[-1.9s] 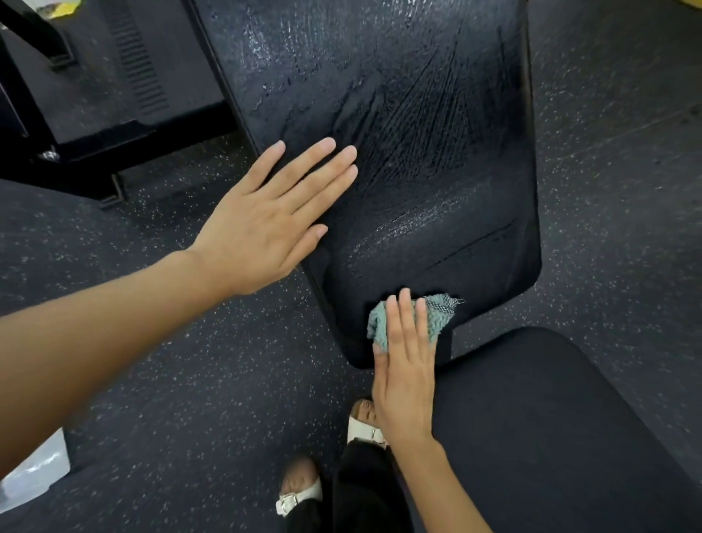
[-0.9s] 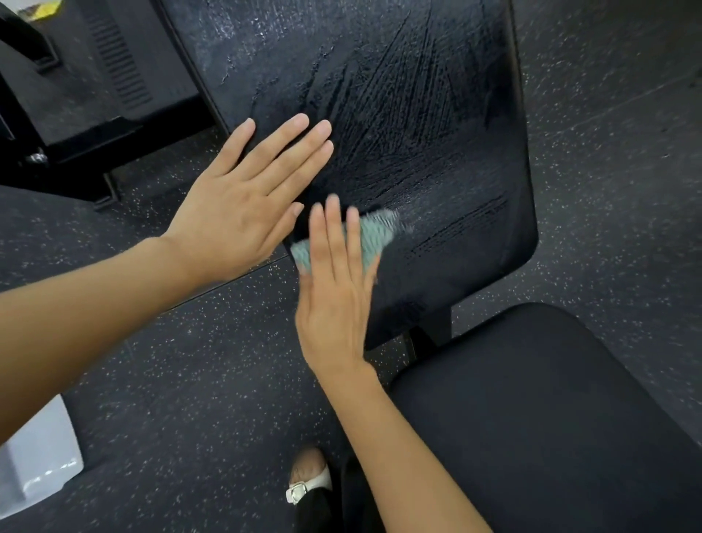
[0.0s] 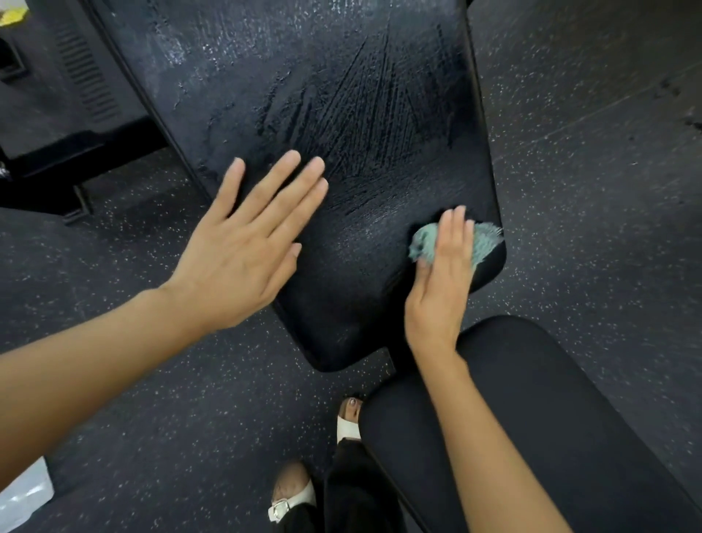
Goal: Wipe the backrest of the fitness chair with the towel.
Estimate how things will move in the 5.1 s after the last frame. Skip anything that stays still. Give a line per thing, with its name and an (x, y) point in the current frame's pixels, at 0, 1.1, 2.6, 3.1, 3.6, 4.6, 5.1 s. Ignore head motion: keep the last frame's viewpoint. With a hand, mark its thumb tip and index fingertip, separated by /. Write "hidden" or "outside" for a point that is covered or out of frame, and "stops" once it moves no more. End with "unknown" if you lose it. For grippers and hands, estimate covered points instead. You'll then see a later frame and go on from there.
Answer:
green mesh towel: (454, 243) (492, 124) (485, 125) (497, 194) (469, 108) (307, 43) (306, 86)
left hand: (295, 236)/(315, 172) (368, 242)/(398, 189) (359, 207)/(387, 148) (361, 207)/(387, 148) (340, 180)/(374, 133) (217, 28)/outside (220, 27)/outside
right hand: (430, 251)/(452, 213) (472, 131)/(499, 92) (453, 138)/(475, 91) (473, 208)/(495, 172) (439, 144)/(462, 82) (261, 59)/(291, 5) (262, 134)/(276, 39)

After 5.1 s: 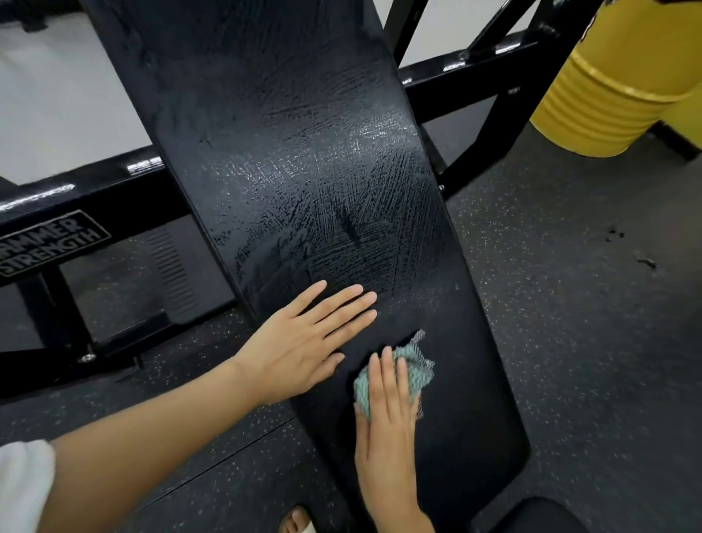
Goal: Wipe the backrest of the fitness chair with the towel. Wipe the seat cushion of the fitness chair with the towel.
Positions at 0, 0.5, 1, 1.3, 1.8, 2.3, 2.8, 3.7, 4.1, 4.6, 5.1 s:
green mesh towel: (394, 378) (384, 401) (358, 373) (397, 326) (496, 316) outside outside outside outside outside outside
left hand: (342, 349)/(367, 302) (310, 371)/(335, 318) (348, 386)/(345, 294) (389, 341)/(371, 253) (388, 293)/(429, 257) outside outside outside outside outside outside
right hand: (362, 404)/(376, 353) (360, 429)/(354, 381) (364, 375)/(334, 337) (392, 306)/(374, 260) (530, 202)/(521, 210) unknown

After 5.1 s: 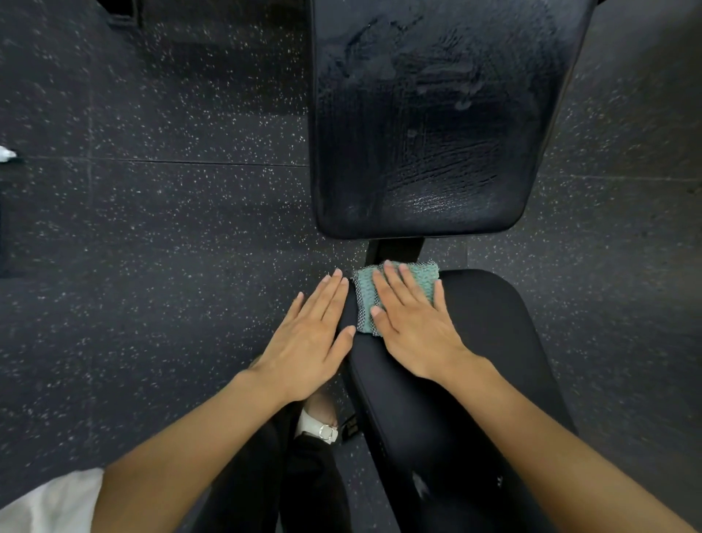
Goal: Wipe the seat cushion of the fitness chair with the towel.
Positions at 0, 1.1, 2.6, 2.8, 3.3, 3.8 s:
green mesh towel: (395, 291) (402, 272) (484, 288) (442, 347) (384, 283) (428, 425)
left hand: (350, 327)/(344, 273) (351, 328)/(343, 276) (363, 326)/(349, 276) (358, 330)/(349, 276) (349, 322)/(344, 277) (365, 339)/(371, 288)
right hand: (375, 303)/(376, 265) (379, 287)/(378, 260) (481, 310)/(466, 281) (443, 388)/(415, 348) (364, 306)/(358, 275) (432, 476)/(404, 439)

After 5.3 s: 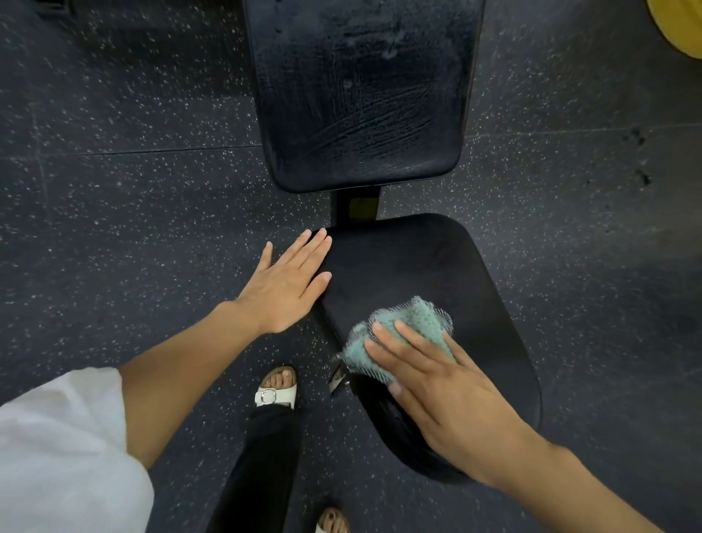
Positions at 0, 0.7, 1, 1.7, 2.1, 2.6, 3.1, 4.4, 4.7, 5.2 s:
green mesh towel: (397, 336) (377, 271) (417, 333) (413, 271) (456, 318) (399, 304) (438, 313) (496, 324) (434, 265) (459, 353)
left hand: (325, 271)/(327, 234) (327, 275)/(327, 239) (339, 288)/(338, 249) (357, 294)/(351, 256) (356, 295)/(353, 256) (361, 296)/(348, 252) (373, 297)/(358, 253) (417, 302)/(402, 258) (415, 310)/(395, 264) (406, 325)/(389, 275)
right hand: (391, 379)/(367, 343) (353, 296)/(344, 268) (422, 373)/(381, 328) (408, 288)/(387, 261) (462, 344)/(424, 320) (395, 325)/(366, 297) (441, 331)/(406, 301) (504, 354)/(460, 323) (429, 278)/(417, 270) (464, 393)/(425, 360)

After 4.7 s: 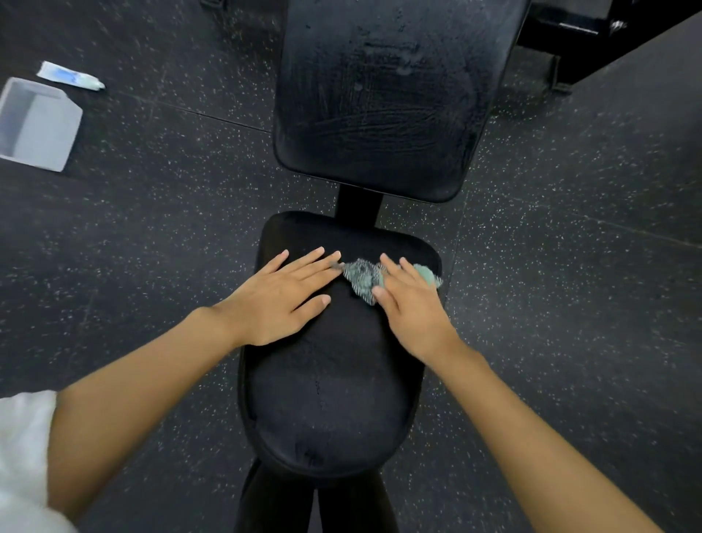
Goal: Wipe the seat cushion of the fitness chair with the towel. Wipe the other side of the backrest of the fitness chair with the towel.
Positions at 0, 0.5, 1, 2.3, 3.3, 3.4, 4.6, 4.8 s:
green mesh towel: (389, 279) (344, 350) (327, 420) (362, 297) hidden hidden hidden hidden
left hand: (327, 296)/(345, 258) (309, 303)/(332, 264) (317, 302)/(332, 264) (315, 301)/(327, 256) unknown
right hand: (375, 286)/(375, 280) (321, 384)/(316, 347) (309, 476)/(296, 416) (354, 307)/(350, 283) (592, 139)/(614, 95) (608, 164)/(603, 127) unknown

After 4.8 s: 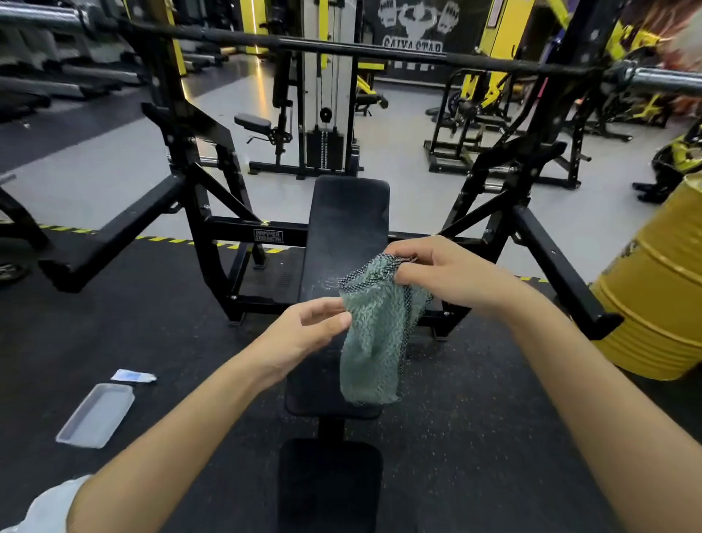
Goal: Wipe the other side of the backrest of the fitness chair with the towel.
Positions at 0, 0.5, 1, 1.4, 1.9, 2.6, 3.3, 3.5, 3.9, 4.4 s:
green mesh towel: (377, 327) (401, 297) (395, 310) (349, 338) (212, 295) (154, 265) (251, 207) (262, 195) (283, 167) (315, 168)
left hand: (354, 320)/(354, 309) (378, 267)/(383, 282) (388, 328)/(396, 333) (315, 301)/(350, 313) (208, 270)/(240, 268) (162, 237)/(176, 239) (245, 191)/(256, 195) (258, 176)/(269, 184) (284, 155)/(291, 159) (311, 158)/(317, 161)
right hand: (392, 274)/(383, 284) (409, 243)/(395, 251) (405, 236)/(385, 242) (387, 295)/(343, 300) (239, 276)/(234, 245) (185, 256)/(194, 254) (265, 190)/(261, 185) (275, 180)/(274, 179) (289, 166)/(294, 160) (321, 163)/(323, 160)

